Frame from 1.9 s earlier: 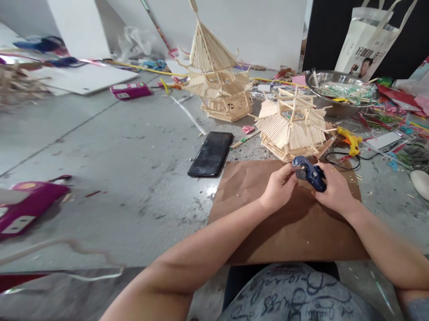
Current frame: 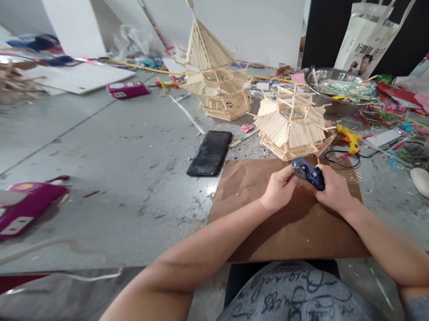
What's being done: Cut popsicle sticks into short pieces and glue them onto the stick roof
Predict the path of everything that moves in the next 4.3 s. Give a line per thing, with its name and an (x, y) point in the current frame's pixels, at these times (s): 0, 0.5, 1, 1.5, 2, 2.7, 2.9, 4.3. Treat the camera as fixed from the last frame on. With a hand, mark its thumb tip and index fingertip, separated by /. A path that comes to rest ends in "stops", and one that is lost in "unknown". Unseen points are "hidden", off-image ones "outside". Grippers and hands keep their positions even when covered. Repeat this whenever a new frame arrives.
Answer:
blue pipe cutter: (309, 174) (318, 165) (309, 173) (309, 174) (318, 165) (320, 180) stops
short wooden stick piece: hidden (301, 167) (301, 166) (300, 165) (300, 164) (295, 154) (298, 154) (276, 96)
left hand: (300, 175)/(302, 180) (303, 170)/(302, 178) (298, 175)/(302, 178) (299, 174)/(300, 180) (303, 165)/(302, 174) (297, 156)/(294, 168) (301, 159)/(297, 169) (273, 101)/(274, 106)
right hand: (315, 184)/(313, 170) (319, 179)/(319, 162) (316, 185)/(313, 169) (315, 186)/(314, 171) (320, 178)/(319, 160) (319, 190)/(317, 171) (315, 188)/(315, 170) (347, 137)/(355, 147)

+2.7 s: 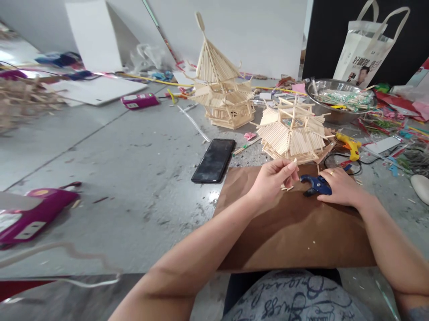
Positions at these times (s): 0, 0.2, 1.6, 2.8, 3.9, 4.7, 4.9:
yellow hot glue gun: (350, 144) (350, 144) (346, 145) (344, 127) (350, 119) (312, 100) (312, 100)
open-topped stick roof model: (294, 134) (294, 134) (294, 134) (290, 135) (281, 133) stops
short wooden stick piece: (295, 161) (299, 162) (278, 107) hidden hidden (262, 103) (263, 103)
left hand: (298, 164)/(295, 175) (301, 166)/(297, 176) (274, 112)/(276, 116) (246, 119)/(246, 121) (234, 94)/(234, 99) (259, 105)/(258, 108) (260, 105)/(259, 110)
right hand: (319, 196)/(317, 178) (316, 194)/(315, 177) (347, 143)/(355, 154) (341, 134)/(339, 132) (338, 131)/(341, 121) (301, 111)/(308, 116) (299, 112)/(309, 117)

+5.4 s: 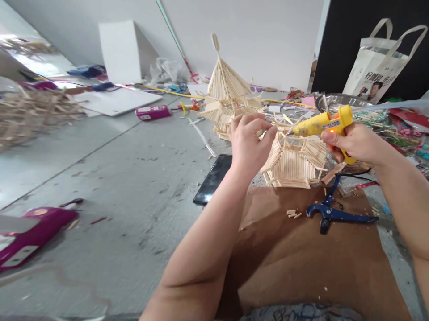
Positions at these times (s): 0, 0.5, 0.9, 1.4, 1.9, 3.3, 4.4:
yellow hot glue gun: (329, 125) (328, 125) (333, 124) (353, 135) (329, 141) (329, 139) (333, 140)
short wooden stick piece: (278, 128) (279, 128) (281, 129) (286, 132) hidden hidden hidden
left hand: (275, 128)/(273, 133) (276, 128)/(273, 134) (277, 129)/(275, 134) (280, 133)/(278, 139) stops
right hand: (316, 136)/(331, 148) (315, 135)/(331, 147) (321, 131)/(330, 143) (346, 142)/(343, 153) (320, 153)/(324, 160) (319, 150)/(318, 154) (324, 148)/(324, 157)

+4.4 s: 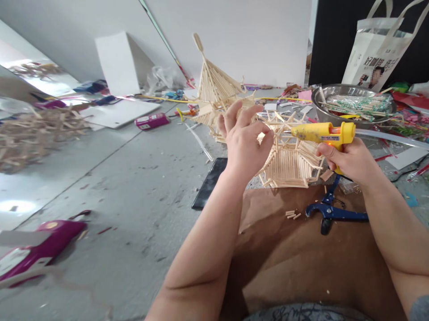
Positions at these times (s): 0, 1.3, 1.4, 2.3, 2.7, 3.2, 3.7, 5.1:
left hand: (269, 132)/(269, 138) (268, 135)/(273, 136) (269, 135)/(273, 134) (270, 135)/(276, 131) (270, 136)/(276, 128) (270, 135)/(273, 136) stops

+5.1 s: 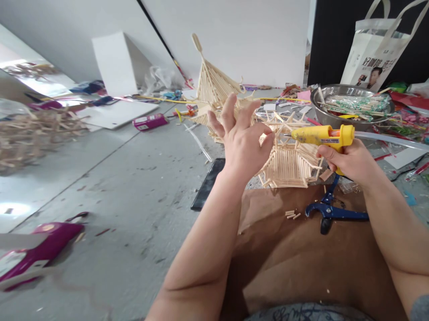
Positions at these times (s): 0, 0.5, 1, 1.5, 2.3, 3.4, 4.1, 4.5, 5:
yellow hot glue gun: (327, 136) (327, 136) (333, 133) (379, 141) (373, 167) (379, 173) stops
left hand: (271, 136)/(272, 140) (273, 135)/(270, 139) (252, 120)/(247, 121) unknown
right hand: (316, 147)/(321, 156) (316, 148)/(320, 156) (324, 143)/(325, 152) (371, 134)/(364, 141) (371, 160)/(380, 169) (319, 153)/(314, 150) (314, 166)/(312, 168) (311, 176)/(308, 176) (310, 178)/(305, 177)

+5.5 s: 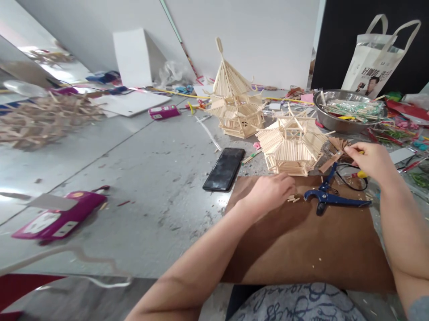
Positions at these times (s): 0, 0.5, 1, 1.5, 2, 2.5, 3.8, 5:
blue pipe cutter: (325, 197) (325, 197) (323, 193) (324, 182) (330, 178) (320, 173) (301, 177) (299, 180)
short wooden stick piece: hidden hidden hidden (298, 181) (295, 177) hidden (290, 176) (286, 180)
left hand: (288, 186)/(288, 188) (291, 200)/(287, 200) (286, 197)/(290, 199) (293, 185)/(296, 190) (295, 179)/(297, 186) unknown
right hand: (344, 150)/(345, 155) (332, 192)/(335, 193) (330, 197)/(328, 197) (333, 196)/(325, 185) (336, 199)/(330, 185) (312, 192)/(310, 186) (302, 189)/(304, 181) (301, 192)/(303, 181)

